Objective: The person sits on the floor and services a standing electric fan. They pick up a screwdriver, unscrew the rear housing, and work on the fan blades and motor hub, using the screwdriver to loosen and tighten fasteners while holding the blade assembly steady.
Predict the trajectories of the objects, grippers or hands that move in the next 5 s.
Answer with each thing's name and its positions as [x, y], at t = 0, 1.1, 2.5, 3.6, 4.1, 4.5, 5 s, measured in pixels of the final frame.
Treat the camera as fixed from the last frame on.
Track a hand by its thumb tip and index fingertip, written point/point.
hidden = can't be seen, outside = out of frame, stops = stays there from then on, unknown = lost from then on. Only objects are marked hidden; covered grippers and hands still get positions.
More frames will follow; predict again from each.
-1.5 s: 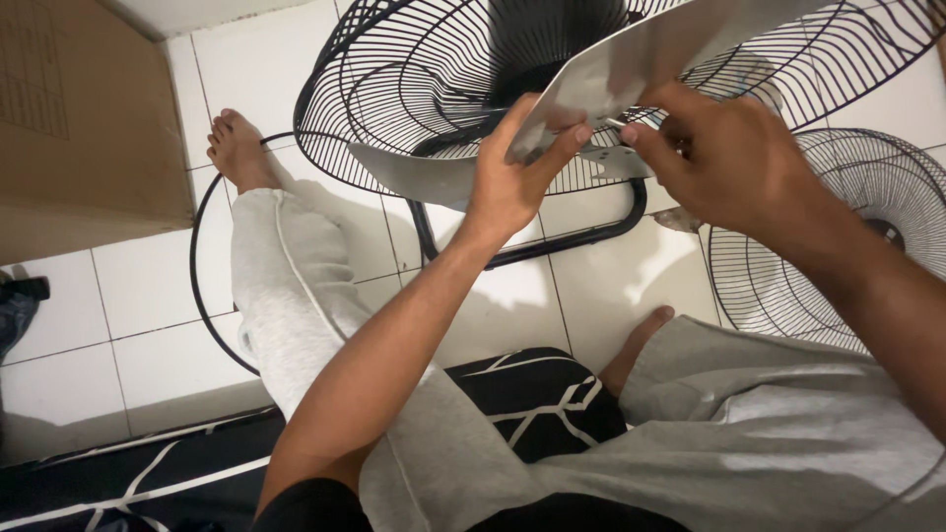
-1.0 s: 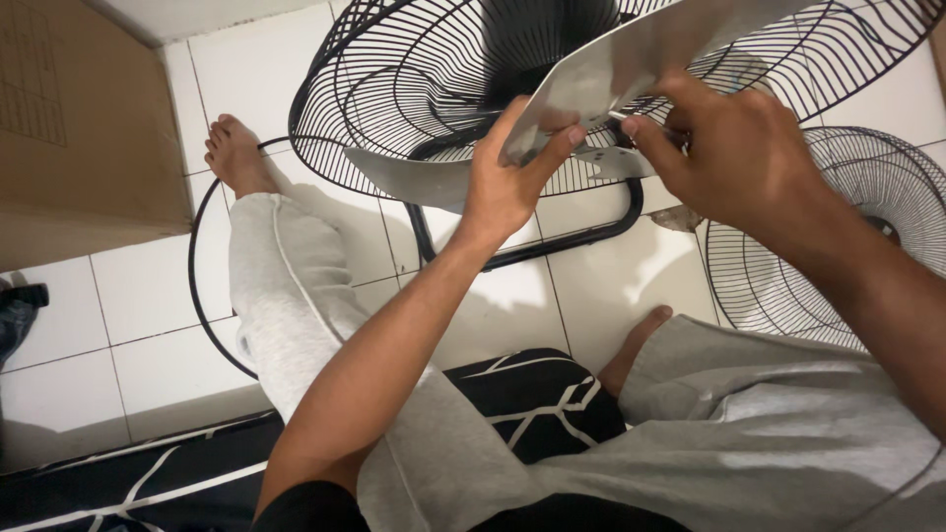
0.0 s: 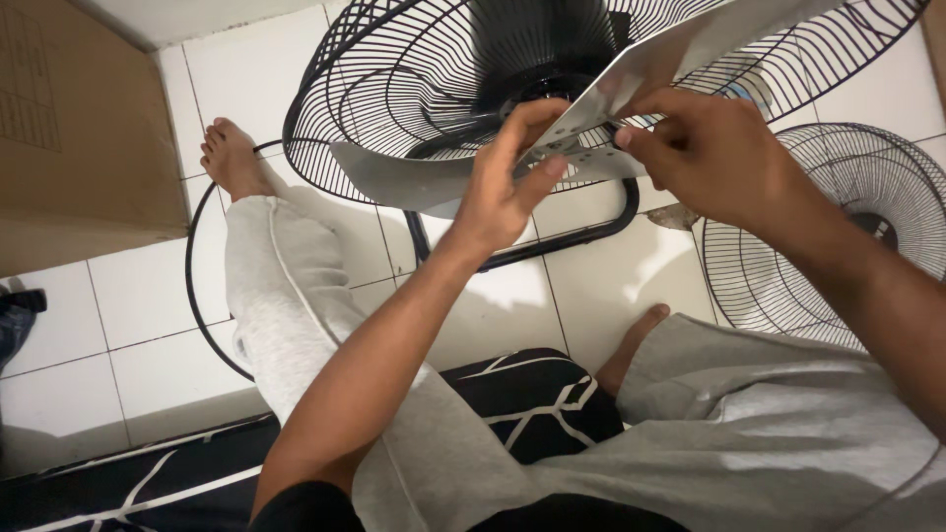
black-handled screwdriver: hidden hidden hidden [623, 131] [632, 125] [628, 125] [647, 153]
left hand: [563, 160]/[566, 108] [590, 136]/[570, 112] [591, 138]/[584, 104] [576, 142]/[574, 114] stops
right hand: [631, 140]/[627, 122] [624, 149]/[622, 128] [614, 145]/[611, 146] [629, 141]/[627, 158] [636, 136]/[632, 149] [631, 135]/[625, 152] [649, 142]/[617, 165]

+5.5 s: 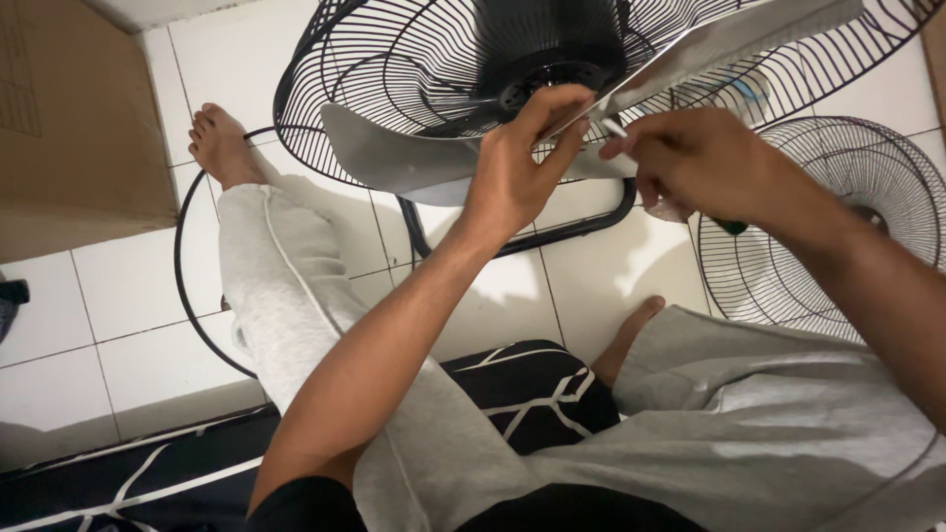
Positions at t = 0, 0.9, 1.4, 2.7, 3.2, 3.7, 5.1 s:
silver metal fan blade assembly: [599, 121] [598, 117] [590, 123] [579, 125] [581, 126] [579, 126] [579, 117]
black-handled screwdriver: [668, 173] [650, 191] [640, 159] [643, 150] [639, 150] [641, 151] [637, 181]
left hand: [582, 125]/[580, 93] [589, 124]/[580, 96] [564, 130]/[577, 91] stops
right hand: [640, 142]/[613, 158] [626, 146]/[605, 159] [625, 155]/[614, 157] [608, 149]/[591, 136] [600, 145]/[587, 135] [604, 145]/[589, 135] [597, 154]/[589, 146]

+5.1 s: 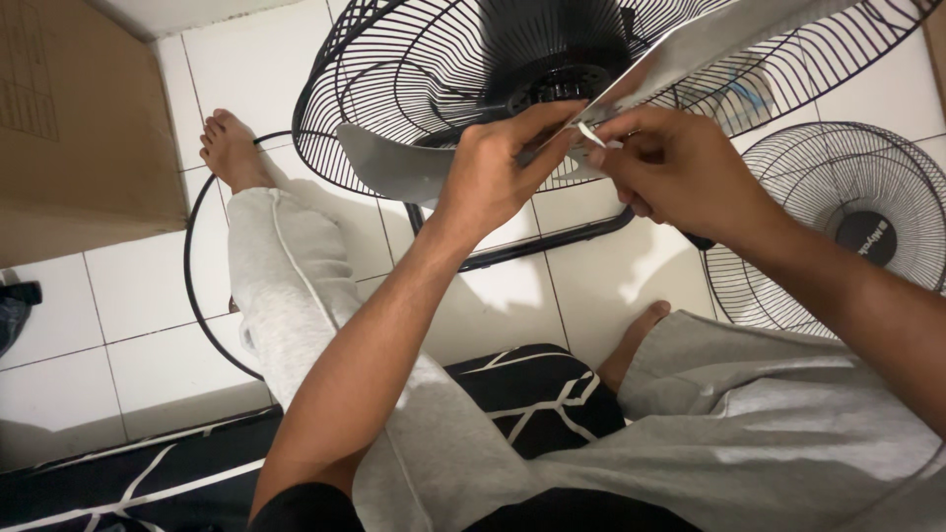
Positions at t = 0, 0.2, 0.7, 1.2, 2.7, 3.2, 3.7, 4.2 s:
black-handled screwdriver: [643, 185] [635, 192] [633, 193] [633, 196] [631, 201] [628, 199] [621, 204] [621, 206]
left hand: [571, 136]/[578, 98] [572, 136]/[577, 97] [570, 137]/[579, 96] [568, 139]/[579, 95] [551, 153]/[519, 135] [557, 146]/[569, 104] [569, 140]/[569, 107] [567, 137]/[563, 112]
right hand: [603, 158]/[595, 150] [608, 158]/[587, 155] [603, 150]/[577, 162] [605, 150]/[581, 159] [609, 150]/[574, 150] [603, 148]/[574, 146] [598, 159]/[582, 142] [599, 160]/[583, 133]

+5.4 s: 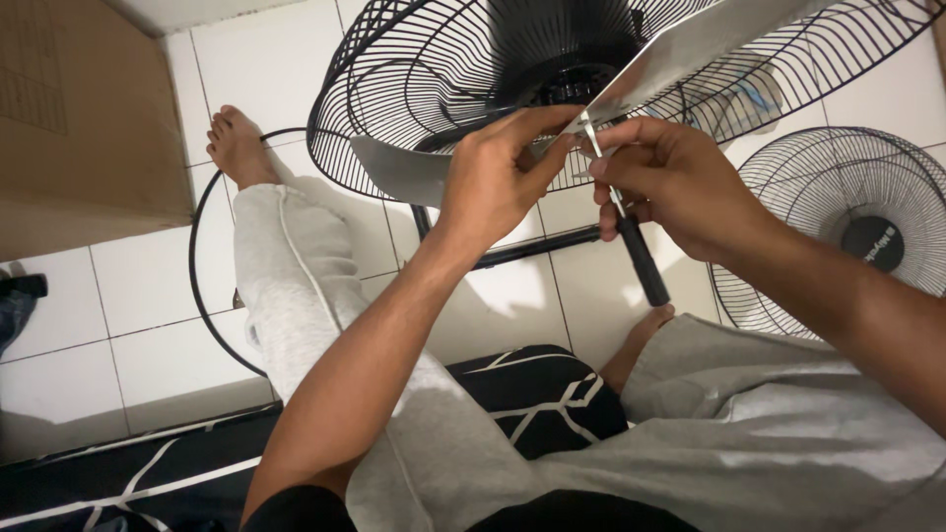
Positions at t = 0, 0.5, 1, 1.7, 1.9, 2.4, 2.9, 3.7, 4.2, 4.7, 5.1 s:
black-handled screwdriver: [624, 214] [628, 216] [643, 215] [637, 216] [637, 218] [654, 211] [632, 219] [619, 215] [629, 203] [639, 198] [628, 197]
left hand: [568, 140]/[576, 107] [568, 141]/[578, 109] [568, 140]/[575, 107] [583, 148]/[584, 106] [585, 145]/[585, 105] [588, 140]/[585, 112] [583, 146]/[585, 103] [595, 151]/[579, 94] [600, 155]/[583, 87] [595, 151]/[591, 99] [582, 131]/[583, 106]
right hand: [606, 167]/[596, 154] [604, 160]/[583, 162] [612, 153]/[577, 158] [625, 173]/[595, 170] [615, 172]/[593, 167] [613, 170]/[602, 161] [610, 173]/[593, 165] [608, 205]/[597, 154] [635, 199]/[609, 148] [644, 197]/[603, 168] [619, 196]/[596, 165]

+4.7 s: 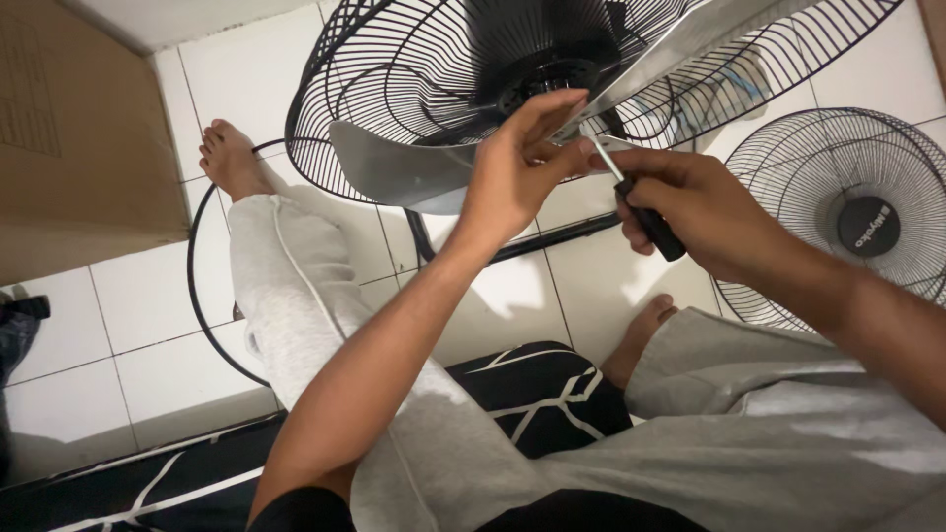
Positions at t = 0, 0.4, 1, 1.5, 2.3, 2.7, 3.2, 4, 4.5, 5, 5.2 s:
left hand: [584, 148]/[577, 98] [569, 129]/[569, 105] [571, 131]/[569, 108] [583, 141]/[569, 104] [584, 144]/[570, 110] [580, 147]/[569, 108] [576, 140]/[571, 106] [583, 145]/[570, 101] stops
right hand: [634, 191]/[592, 165] [609, 191]/[585, 162] [598, 182]/[579, 165] [599, 174]/[579, 161] [600, 178]/[579, 143] [592, 185]/[581, 145] [605, 169]/[581, 143] [596, 175]/[576, 154] [601, 180]/[583, 149] [598, 190]/[587, 150] [603, 180]/[576, 146]

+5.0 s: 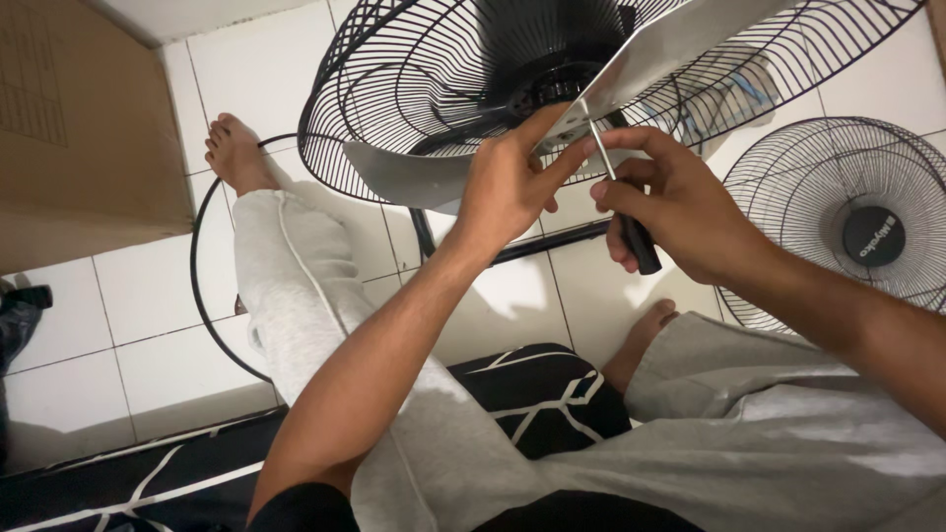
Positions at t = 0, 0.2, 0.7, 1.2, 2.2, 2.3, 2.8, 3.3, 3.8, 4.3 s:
black-handled screwdriver: [621, 198] [622, 193] [623, 190] [622, 192] [626, 191] [623, 191] [621, 191] [618, 192] [617, 194] [602, 207]
left hand: [591, 149]/[579, 108] [591, 147]/[578, 106] [590, 147]/[578, 103] [592, 148]/[578, 104] [588, 148]/[574, 103] [589, 147]/[574, 103] [592, 147]/[577, 107] [587, 149]/[577, 104] [565, 155]/[571, 102] [510, 150]/[522, 109]
right hand: [603, 193]/[594, 152] [609, 183]/[582, 148] [609, 183]/[583, 146] [605, 190]/[585, 154] [614, 183]/[589, 156] [618, 182]/[593, 154] [611, 186]/[587, 148] [605, 187]/[578, 158] [598, 198]/[586, 173] [591, 214]/[569, 197]

